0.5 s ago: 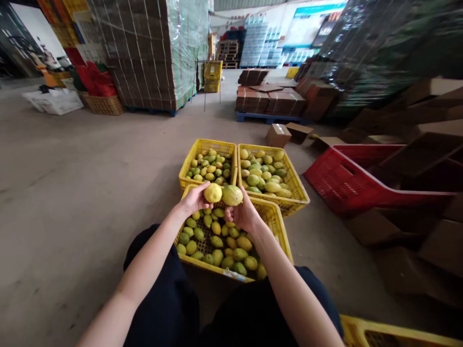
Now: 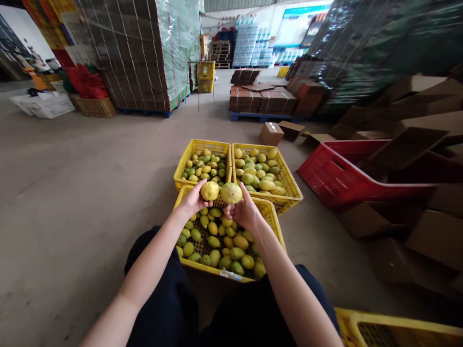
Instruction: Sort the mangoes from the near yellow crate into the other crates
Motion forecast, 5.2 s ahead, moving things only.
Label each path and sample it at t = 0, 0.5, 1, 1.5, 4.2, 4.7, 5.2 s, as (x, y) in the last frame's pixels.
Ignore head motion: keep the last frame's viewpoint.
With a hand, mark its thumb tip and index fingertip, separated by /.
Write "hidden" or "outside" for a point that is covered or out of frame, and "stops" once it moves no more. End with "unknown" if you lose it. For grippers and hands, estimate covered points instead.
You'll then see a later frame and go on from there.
large green mango with a pale side: (231, 193) (232, 195) (241, 198) (242, 201) hidden hidden hidden
left hand: (206, 181)/(218, 186) (212, 178)/(215, 180) (210, 179)/(219, 170) (203, 182)/(213, 175) (200, 228)/(199, 219) (201, 249)/(200, 246) (224, 243)/(219, 242)
right hand: (239, 185)/(224, 202) (236, 183)/(228, 188) (251, 177)/(239, 185) (252, 179)/(232, 183) (255, 200)/(251, 198) (272, 200)/(267, 192) (282, 203)/(279, 198)

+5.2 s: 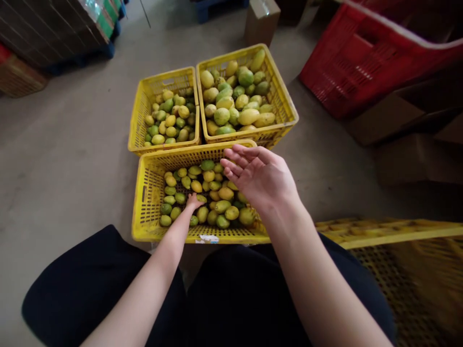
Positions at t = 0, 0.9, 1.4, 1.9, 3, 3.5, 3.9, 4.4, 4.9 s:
yellow-green mango with dark spots: hidden (239, 177) (253, 168) (249, 159) (180, 187) (171, 200) (169, 213) (162, 216) (178, 189)
large pale yellow mango: hidden hidden hidden (201, 201) (145, 179) (124, 200) (146, 211) (143, 211) (157, 187)
left hand: (208, 201)/(204, 200) (190, 167)/(199, 166) unknown
right hand: (243, 150)/(238, 142) (247, 154)/(237, 161) (265, 143)/(253, 150) (264, 135)/(255, 144) (179, 152)/(168, 171) (172, 176)/(161, 185) (176, 196)/(160, 202) (167, 198)/(154, 203) (182, 176)/(178, 180)

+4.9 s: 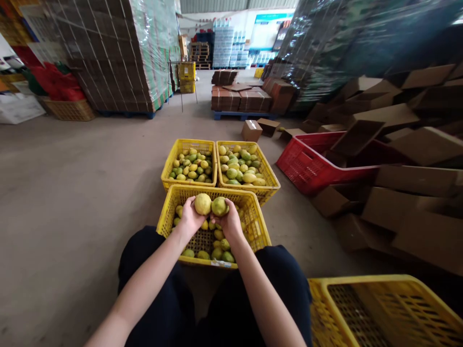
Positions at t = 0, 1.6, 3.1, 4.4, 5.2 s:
yellow-green mango with dark spots: (219, 206) (226, 205) (217, 199) (197, 199) (199, 202)
large pale yellow mango: (203, 203) (207, 201) (204, 208) (213, 205) (218, 206)
left hand: (197, 196)/(202, 194) (199, 188)/(211, 198) (200, 194)/(209, 190) (193, 188)/(200, 186) (202, 198)/(205, 193)
right hand: (224, 198)/(220, 201) (235, 194)/(222, 202) (212, 201)/(217, 189) (203, 213)/(212, 197) (210, 208)/(215, 197)

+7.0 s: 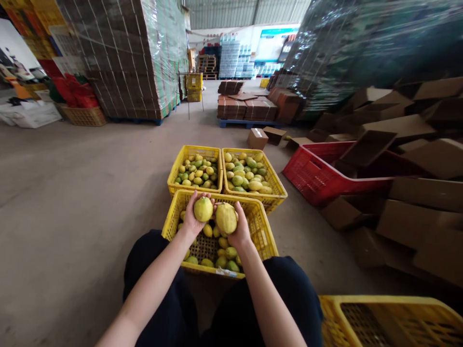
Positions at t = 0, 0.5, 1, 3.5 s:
yellow-green mango with dark spots: (203, 209) (214, 224) (208, 215) hidden
large pale yellow mango: (226, 218) (261, 215) (284, 227) hidden
left hand: (200, 191)/(204, 194) (218, 218)/(219, 218) (217, 209)/(211, 215) (183, 247)/(180, 240)
right hand: (233, 200)/(217, 205) (269, 201)/(256, 200) (290, 212)/(277, 208) (260, 217)/(254, 212)

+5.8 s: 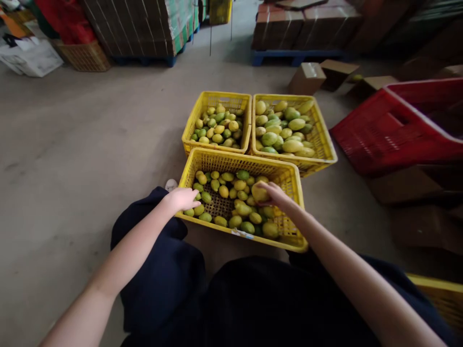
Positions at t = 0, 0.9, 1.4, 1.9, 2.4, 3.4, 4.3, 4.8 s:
large oblong golden mango: (260, 192) (323, 214) (320, 210) (318, 205) (304, 199) (266, 185) (268, 188) (272, 179)
small oval yellow mango: hidden hidden hidden hidden (258, 183) (229, 173) (232, 178) (239, 173)
left hand: (200, 203)/(197, 196) (227, 213)/(226, 207) (241, 211)/(240, 208) (254, 226)/(256, 217) (260, 183)/(263, 180) (228, 160)/(236, 161) (231, 167)/(237, 170) (234, 164)/(249, 170)
right hand: (257, 183)/(259, 183) (339, 200)/(327, 198) unknown

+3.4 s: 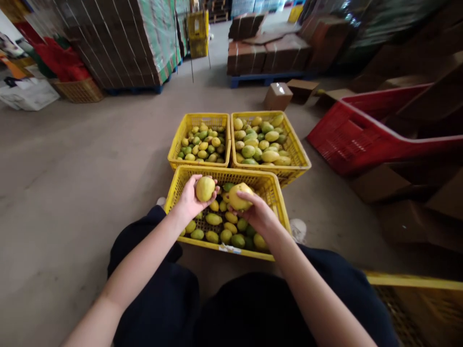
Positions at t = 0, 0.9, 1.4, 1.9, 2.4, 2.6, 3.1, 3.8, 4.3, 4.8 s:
large oblong golden mango: (241, 197) (245, 200) (247, 191) (251, 184) (243, 191) (249, 186) (249, 185) (254, 182) (250, 188) (251, 195)
small oval yellow mango: (205, 188) (212, 192) (216, 187) (220, 179) (220, 177) (221, 178) (224, 181) (225, 179) (227, 178) (213, 185)
left hand: (203, 176)/(209, 176) (209, 182)/(215, 184) (210, 179)/(224, 183) (216, 171)/(226, 177) (218, 166)/(224, 185) (217, 166)/(227, 176) (233, 184)/(231, 172) (233, 192)/(227, 169) (219, 171)/(230, 172) (207, 169)/(221, 173)
right hand: (235, 192)/(237, 190) (244, 190)/(240, 192) (246, 180)/(247, 184) (252, 182)/(250, 178) (245, 185)/(240, 184) (254, 178)/(250, 180) (245, 182)/(244, 177) (245, 187)/(257, 175) (257, 172)/(242, 182) (266, 170)/(241, 182)

